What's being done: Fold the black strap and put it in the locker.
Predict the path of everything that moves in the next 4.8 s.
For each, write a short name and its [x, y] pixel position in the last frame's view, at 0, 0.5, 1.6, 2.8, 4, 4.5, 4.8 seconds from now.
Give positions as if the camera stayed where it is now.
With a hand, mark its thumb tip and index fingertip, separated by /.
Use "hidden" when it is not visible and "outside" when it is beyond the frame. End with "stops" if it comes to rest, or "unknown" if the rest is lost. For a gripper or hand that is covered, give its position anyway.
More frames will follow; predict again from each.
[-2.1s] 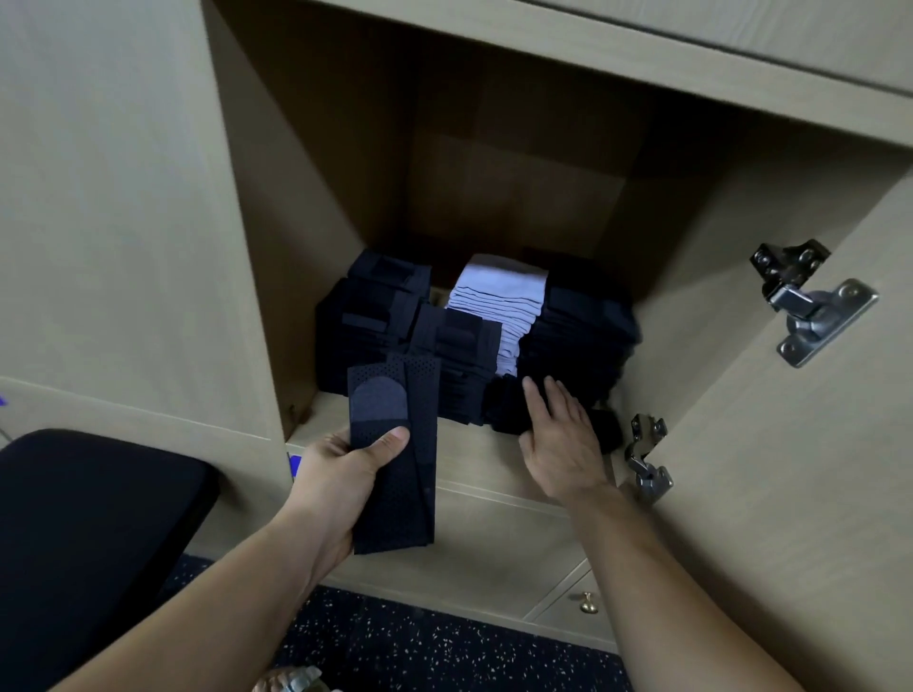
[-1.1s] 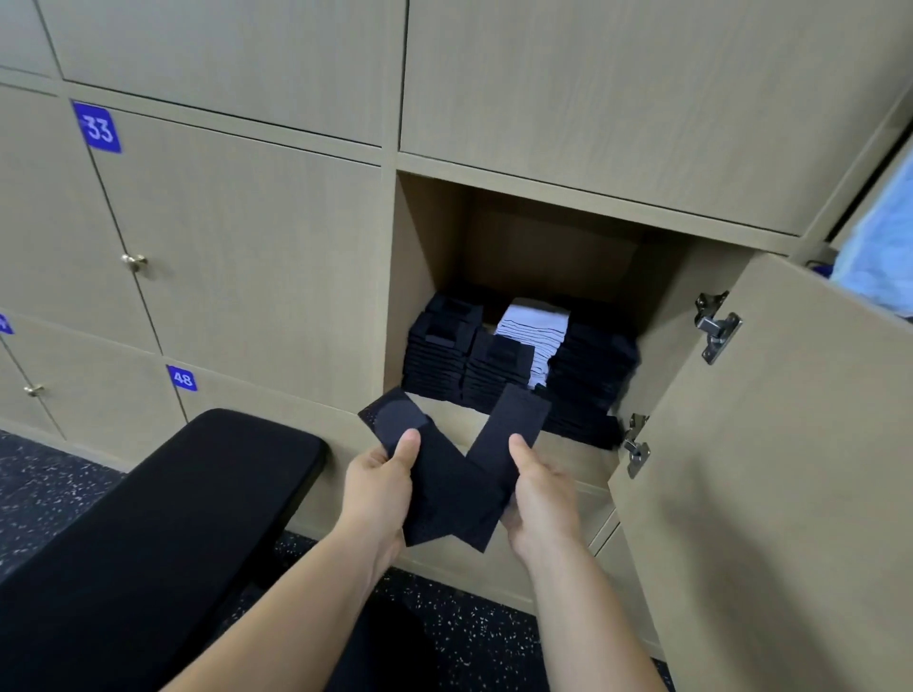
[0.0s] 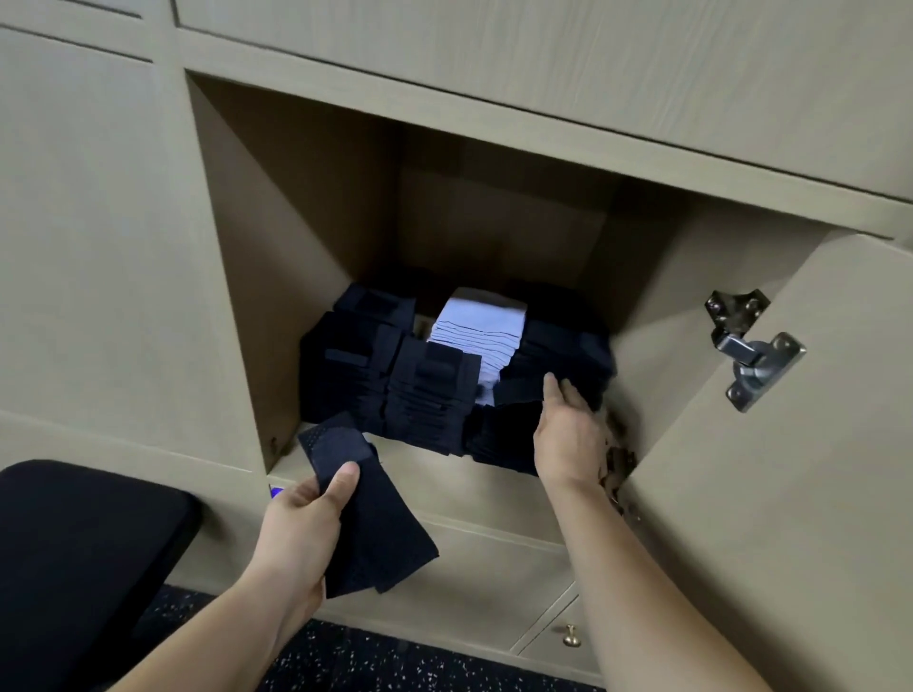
black strap: [528, 392] [508, 433] hidden hidden hidden hidden hidden
black strap with round velcro tab: [357, 514] [366, 527] [377, 530] [551, 473] [506, 435] [485, 432] hidden
black strap: [399, 525] [402, 537] [426, 589] [376, 546] [378, 508] [375, 505] [380, 548]
left hand: [355, 462]/[371, 477] [365, 478]/[381, 492] [374, 483]/[397, 491] [362, 468]/[369, 466] [377, 450]/[383, 449] [367, 439]/[379, 439] [387, 482]/[392, 484]
right hand: [549, 427]/[549, 387] [527, 465]/[525, 450] [386, 487]/[405, 528] [555, 455]/[546, 426] [521, 472]/[523, 432] [503, 441]/[494, 413] [393, 521]/[378, 539]

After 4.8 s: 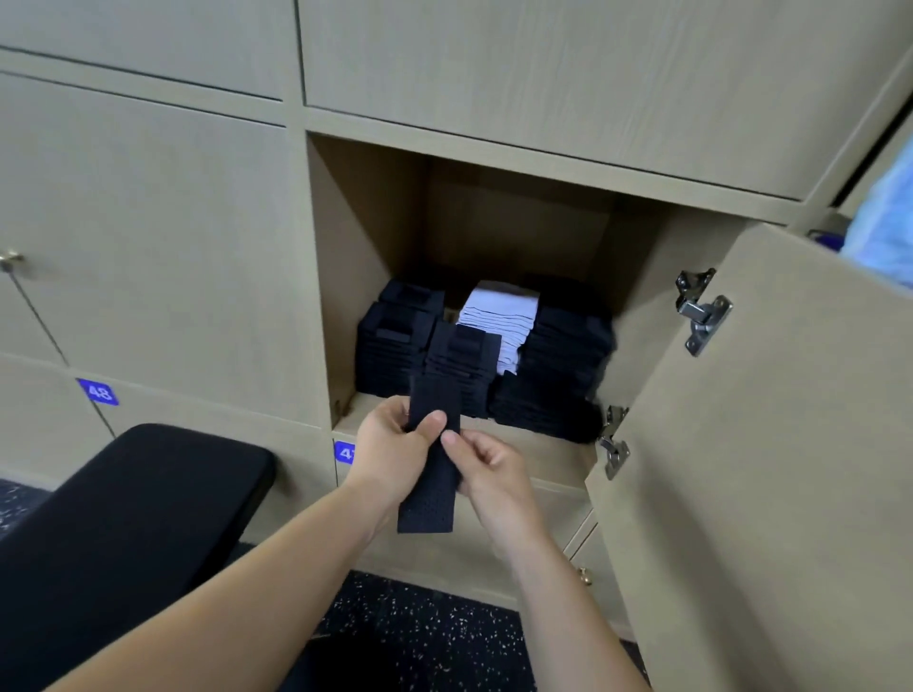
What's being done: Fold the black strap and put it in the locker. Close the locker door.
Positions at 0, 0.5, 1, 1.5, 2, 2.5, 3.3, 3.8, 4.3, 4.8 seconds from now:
black strap: [432, 457] [457, 485] [549, 345] [538, 389] [535, 391] hidden hidden hidden hidden hidden
left hand: [436, 412]/[439, 414] [456, 428]/[456, 417] [453, 410]/[436, 393] [445, 425]/[431, 404] [465, 429]/[452, 401] [552, 404]/[554, 359] [502, 451]/[516, 407] [510, 411]/[534, 373] [523, 426]/[521, 383] [589, 561]/[573, 469]
right hand: [442, 437]/[431, 450] [469, 460]/[451, 442] [575, 396]/[561, 363] [549, 411]/[537, 402] [551, 418]/[539, 392] [541, 445]/[562, 401] [546, 452]/[558, 412] [539, 446]/[558, 408] [530, 440]/[550, 403] [651, 578]/[683, 507]

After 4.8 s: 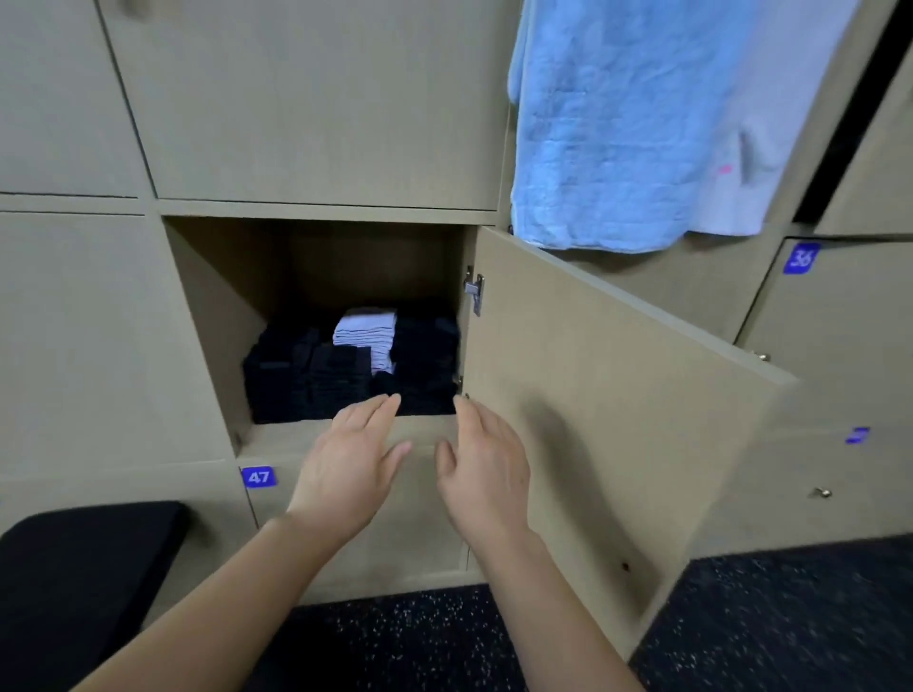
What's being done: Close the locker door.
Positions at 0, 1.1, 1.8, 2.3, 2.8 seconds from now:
wooden locker door 34: [606, 421] [442, 417] [392, 382] [417, 368] [449, 394]
left hand: [409, 440]/[394, 393] [463, 539]/[481, 477] [190, 478]/[162, 424] [207, 374]/[186, 339] [198, 275]/[200, 274]
right hand: [446, 438]/[457, 394] [465, 568]/[469, 456] [281, 440]/[269, 395] [269, 375]/[260, 342] [287, 356]/[274, 317]

